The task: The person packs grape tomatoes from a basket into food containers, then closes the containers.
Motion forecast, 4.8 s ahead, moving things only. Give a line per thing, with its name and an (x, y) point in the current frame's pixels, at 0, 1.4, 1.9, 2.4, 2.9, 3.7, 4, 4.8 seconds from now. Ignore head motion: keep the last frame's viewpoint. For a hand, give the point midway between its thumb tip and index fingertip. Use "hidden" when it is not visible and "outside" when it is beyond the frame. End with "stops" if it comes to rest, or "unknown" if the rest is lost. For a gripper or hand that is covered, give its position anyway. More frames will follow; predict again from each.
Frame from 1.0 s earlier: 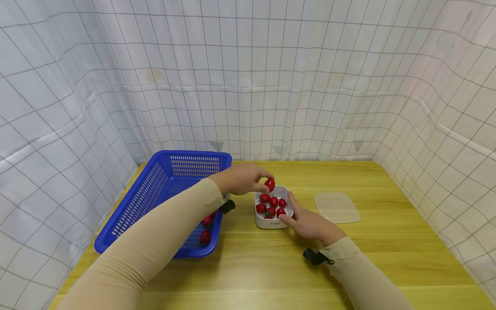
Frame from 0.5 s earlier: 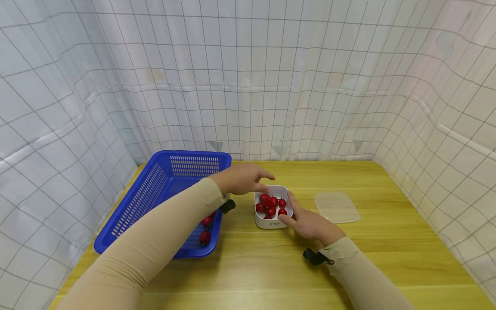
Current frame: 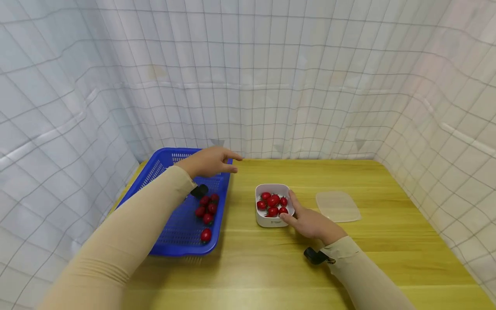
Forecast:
red grape tomato: hidden (202, 190) (202, 192) (201, 191) (202, 191) (214, 162) (231, 164) (256, 178)
left hand: (233, 166) (194, 193) (195, 194) (195, 194) (194, 193) (209, 165) (226, 166) (251, 180)

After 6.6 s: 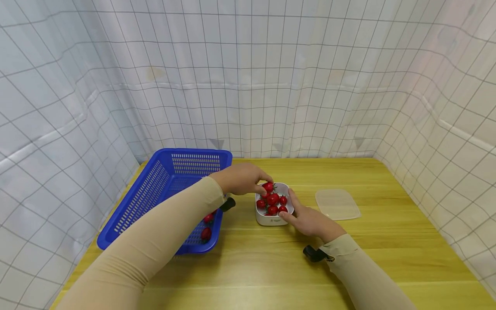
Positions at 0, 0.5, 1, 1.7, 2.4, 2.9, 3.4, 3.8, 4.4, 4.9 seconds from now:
left hand: (262, 190) (263, 189) (254, 176) (200, 188) (201, 199) stops

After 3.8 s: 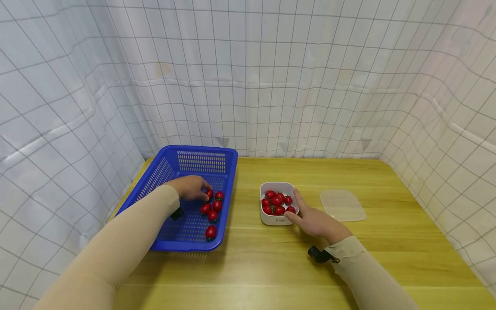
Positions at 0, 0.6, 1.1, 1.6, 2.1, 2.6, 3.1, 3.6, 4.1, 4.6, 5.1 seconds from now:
red grape tomato: (209, 194) (210, 194) (210, 194) (210, 194) (210, 193) (212, 161) (248, 163) (270, 174) (277, 181) (278, 209) hidden
left hand: (203, 196) (204, 195) (203, 196) (204, 196) (204, 195) (209, 166) (244, 165) (264, 176) (272, 182) (269, 178) (234, 165)

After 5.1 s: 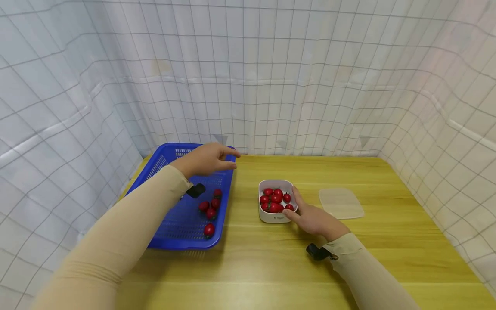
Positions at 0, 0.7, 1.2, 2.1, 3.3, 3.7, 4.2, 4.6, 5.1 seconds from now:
left hand: (232, 163) (208, 190) (211, 193) (211, 191) (210, 190) (209, 188) (204, 189) stops

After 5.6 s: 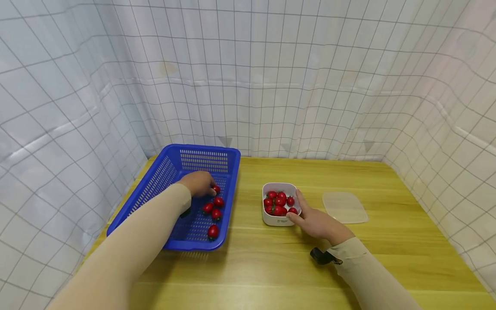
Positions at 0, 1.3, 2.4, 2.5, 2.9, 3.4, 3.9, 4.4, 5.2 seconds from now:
red grape tomato: (216, 189) (216, 185) (261, 171) (268, 175) (277, 180) (280, 182) (283, 183) (282, 196) hidden
left hand: (208, 193) (209, 187) (253, 176) (261, 179) (270, 183) (272, 186) (276, 186) (279, 186) (212, 181)

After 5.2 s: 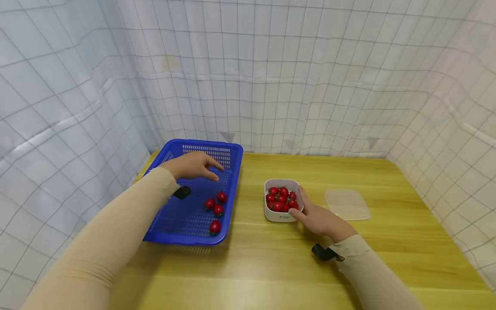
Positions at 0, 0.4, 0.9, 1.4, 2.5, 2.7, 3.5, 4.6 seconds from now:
red grape tomato: (222, 197) (222, 197) (222, 196) (222, 195) (222, 195) (222, 195) (221, 182) (262, 165)
left hand: (215, 177) (212, 191) (217, 197) (216, 197) (216, 197) (216, 197) (215, 186) (258, 168)

